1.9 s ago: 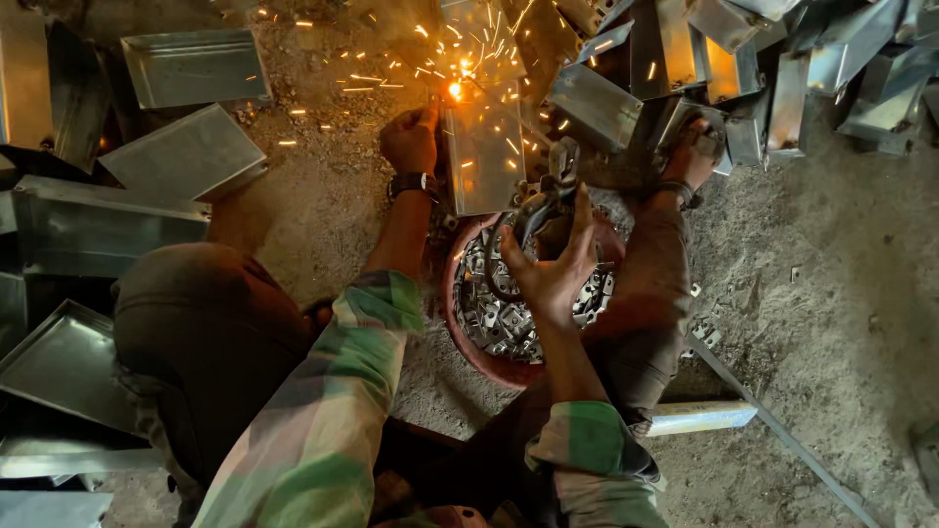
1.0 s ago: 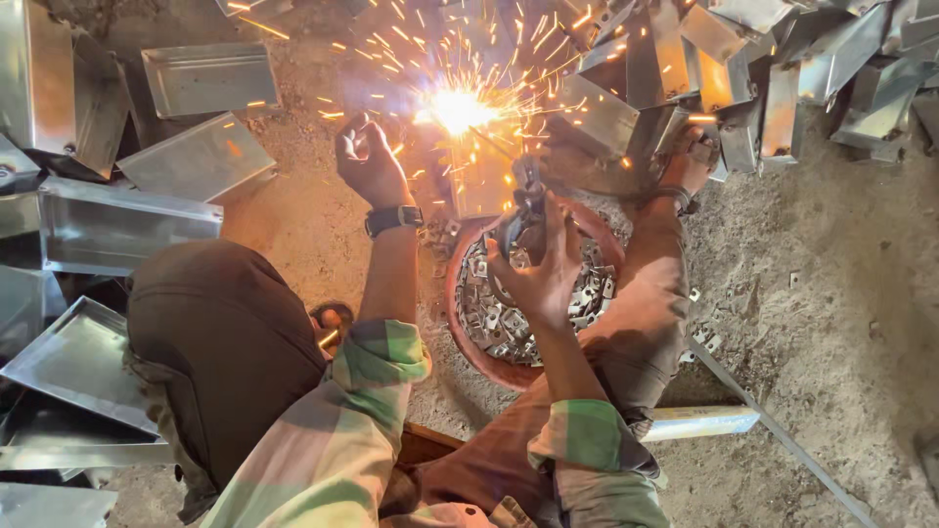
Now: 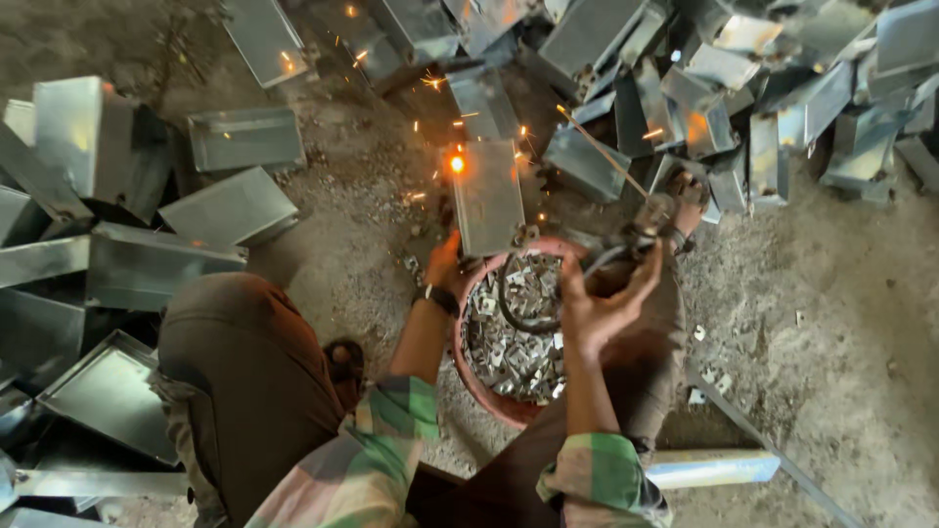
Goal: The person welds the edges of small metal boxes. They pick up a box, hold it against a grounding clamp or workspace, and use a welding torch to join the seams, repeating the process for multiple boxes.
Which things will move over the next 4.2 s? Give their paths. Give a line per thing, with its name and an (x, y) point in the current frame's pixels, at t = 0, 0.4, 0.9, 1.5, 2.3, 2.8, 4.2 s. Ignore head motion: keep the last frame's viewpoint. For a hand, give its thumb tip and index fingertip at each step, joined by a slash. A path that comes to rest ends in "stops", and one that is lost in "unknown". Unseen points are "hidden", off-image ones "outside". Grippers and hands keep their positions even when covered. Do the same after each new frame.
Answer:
welding electrode holder: (634, 239) (681, 260) (674, 256) (663, 259) (714, 291) (708, 279) (616, 233)
small galvanized metal box: (489, 197) (487, 156) hidden hidden hidden hidden hidden
small galvanized metal box: (246, 141) (246, 141) (246, 141) (343, 175) (521, 197) (510, 195) (510, 195)
left hand: (466, 225)/(481, 224) (445, 161)/(459, 181) (364, 149)/(335, 148) (389, 211)/(383, 199) (517, 255)/(514, 251) (491, 308)/(492, 293) (472, 144)/(469, 135)
right hand: (570, 254)/(658, 243) (642, 261)/(716, 261) (637, 259)/(698, 255) (638, 260)/(698, 250) (682, 287)/(734, 288) (670, 281)/(730, 280) (574, 250)/(638, 229)

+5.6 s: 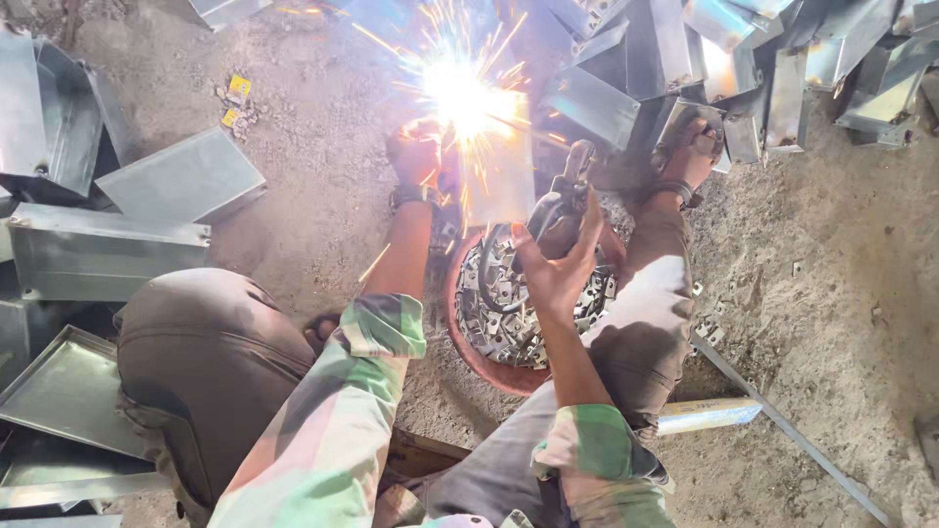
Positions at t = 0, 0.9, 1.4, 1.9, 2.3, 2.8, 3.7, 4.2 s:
welding electrode holder: (565, 198) (557, 197) (549, 203) (540, 207) (534, 209) (534, 207) (540, 190) (540, 190)
small metal mounting tab: hidden (440, 102) (443, 107) (532, 205) stops
left hand: (437, 124)/(432, 121) (431, 109)/(428, 118) (437, 110)/(429, 125) (402, 104)/(394, 108) (354, 91)/(352, 85) (358, 95)/(353, 87) (359, 93)/(357, 90) (366, 98)/(360, 92)
right hand: (516, 227)/(593, 186) (505, 232)/(583, 196) (504, 240)/(578, 201) (499, 243)/(568, 200) (495, 246)/(558, 199) (494, 246)/(555, 198) (496, 227)/(563, 181) (494, 227)/(564, 180)

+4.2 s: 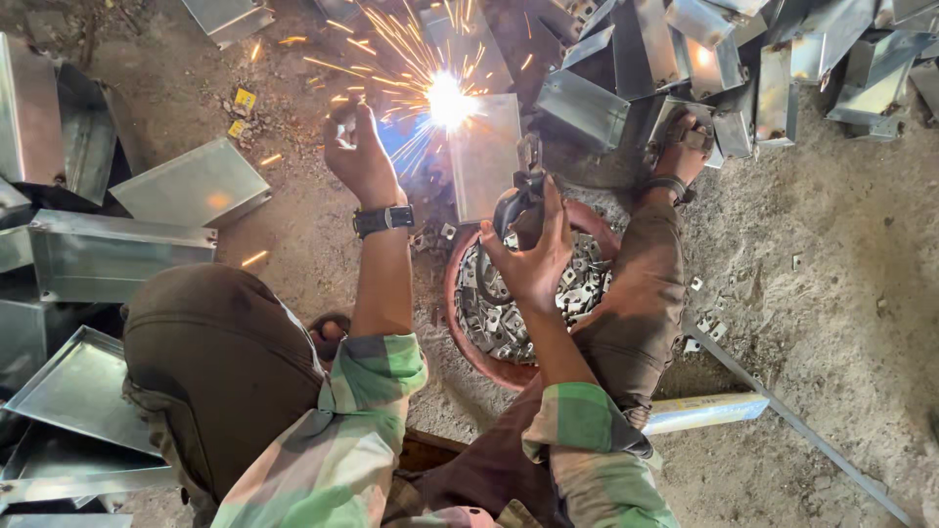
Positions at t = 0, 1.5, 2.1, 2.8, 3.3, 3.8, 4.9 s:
welding electrode holder: (528, 188) (753, 243) (674, 224) (594, 201) (569, 189) (546, 182) (540, 181)
left hand: (363, 107)/(357, 102) (429, 221)/(424, 217) (469, 283)/(460, 277) (444, 121)/(444, 115) (434, 126)/(432, 113) (435, 117)/(432, 123) (425, 129)/(422, 132)
right hand: (486, 226)/(551, 178) (702, 232)/(777, 254) (616, 226)/(697, 233) (537, 210)/(611, 191) (517, 213)/(587, 185) (498, 214)/(570, 178) (495, 216)/(562, 171)

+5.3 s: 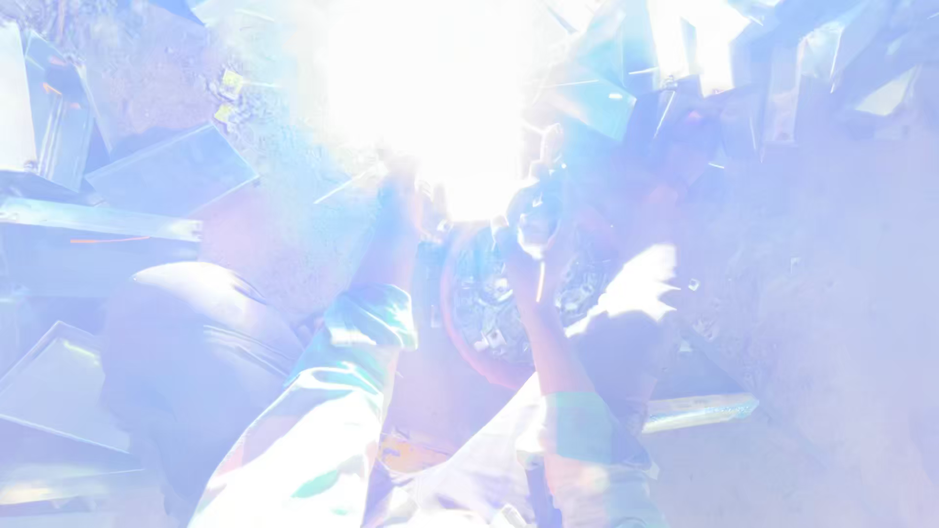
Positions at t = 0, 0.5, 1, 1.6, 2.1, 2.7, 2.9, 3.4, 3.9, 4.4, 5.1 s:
welding electrode holder: (538, 198) (528, 197) (520, 202) (522, 195) (654, 225) (686, 237) (686, 237) (695, 254) (708, 264) (717, 274) (717, 250)
small galvanized metal box: (484, 158) (484, 158) (484, 158) (484, 158) (477, 165) outside outside outside outside hidden hidden
small galvanized metal box: (173, 173) (173, 173) (173, 173) (173, 173) (173, 173) (173, 173) (173, 173) (176, 180) (407, 92) (493, 169) (500, 171)
left hand: (426, 123)/(424, 121) (410, 99)/(402, 103) (370, 113)/(359, 105) (378, 125)/(372, 119) (438, 191)/(446, 195) outside outside (238, 163)/(223, 137) (448, 128)/(464, 106) (494, 244)/(526, 216) (523, 298)/(521, 277)
right hand: (498, 223)/(560, 173) (487, 227)/(550, 186) (482, 240)/(537, 191) (481, 234)/(541, 188) (592, 230)/(684, 233) (645, 233)/(719, 240) (643, 236)/(714, 238) (667, 256)/(724, 256) (685, 262)/(735, 265) (695, 268)/(736, 272) (675, 250)/(738, 256)

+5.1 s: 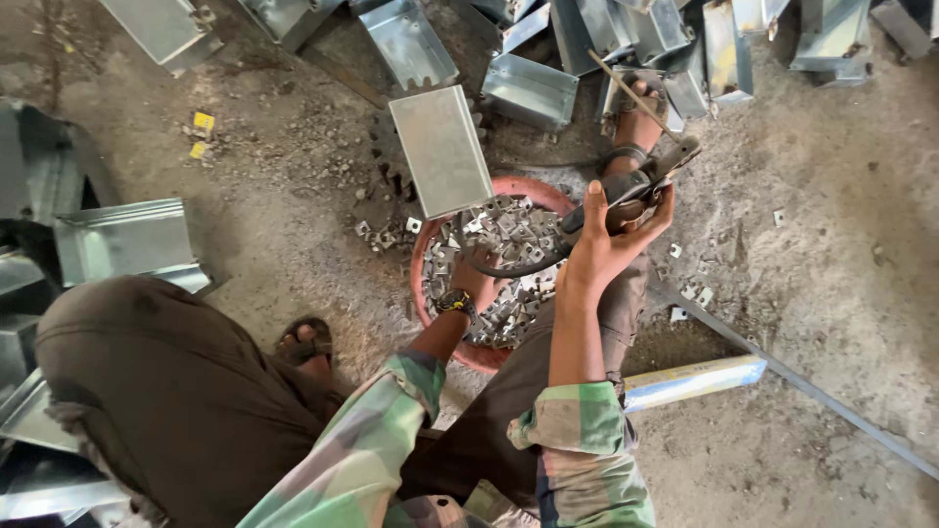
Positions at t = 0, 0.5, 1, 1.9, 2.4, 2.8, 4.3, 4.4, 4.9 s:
welding electrode holder: (640, 182) (645, 185) (560, 172) (468, 168) (461, 167) (472, 171) (478, 164) (474, 163) (450, 184)
small metal mounting tab: hidden hidden (387, 125) (369, 119) (367, 120) hidden (373, 116) (374, 117) hidden
left hand: (503, 280)/(497, 259) (478, 273)/(481, 261) (402, 128)/(398, 119) (382, 134)/(382, 140) (382, 134)/(378, 140) (380, 138)/(379, 135) (382, 130)/(381, 134) (383, 129)/(382, 134) (318, 120)/(309, 118)
right hand: (595, 190)/(667, 185) (600, 188)/(675, 182) (509, 196)/(584, 171) (431, 204)/(493, 156) (426, 207)/(483, 155) (437, 204)/(493, 158) (434, 199)/(497, 154) (432, 206)/(496, 158) (419, 220)/(469, 164)

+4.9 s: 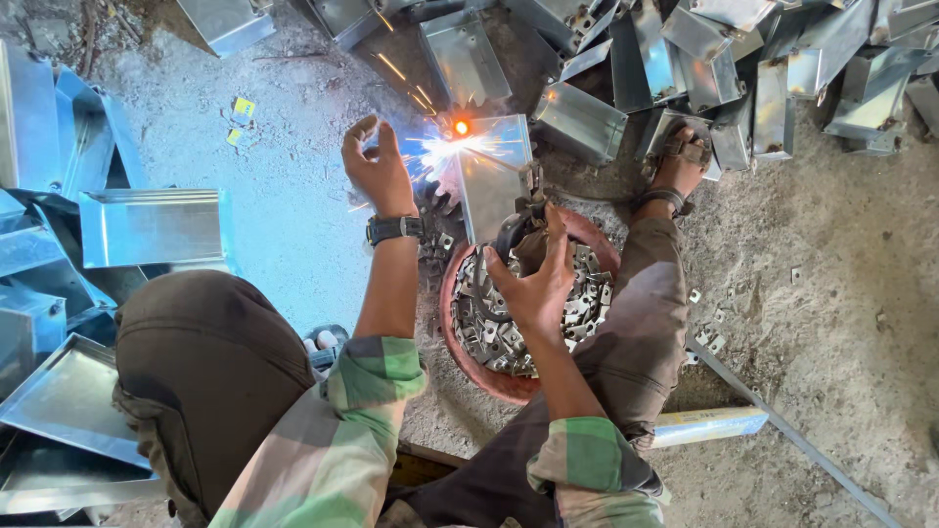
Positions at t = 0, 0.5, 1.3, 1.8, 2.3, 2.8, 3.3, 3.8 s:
welding electrode holder: (528, 220) (526, 214) (634, 229) (767, 266) (757, 257) (677, 211) (634, 210) (575, 207)
small galvanized metal box: (494, 177) (494, 177) (487, 193) (470, 166) (491, 176) (482, 173) stops
left hand: (385, 127)/(376, 123) (380, 128)/(369, 120) (512, 148)/(515, 129) (520, 213)/(539, 153) (477, 148)/(459, 133) (484, 284)/(466, 265) (469, 293)/(471, 275) (433, 147)/(425, 144)
right hand: (489, 249)/(552, 204) (486, 249)/(549, 203) (596, 229)/(675, 223) (729, 252)/(796, 274) (716, 240)/(786, 259) (642, 211)/(702, 211) (579, 218)/(652, 210) (526, 221)/(594, 200)

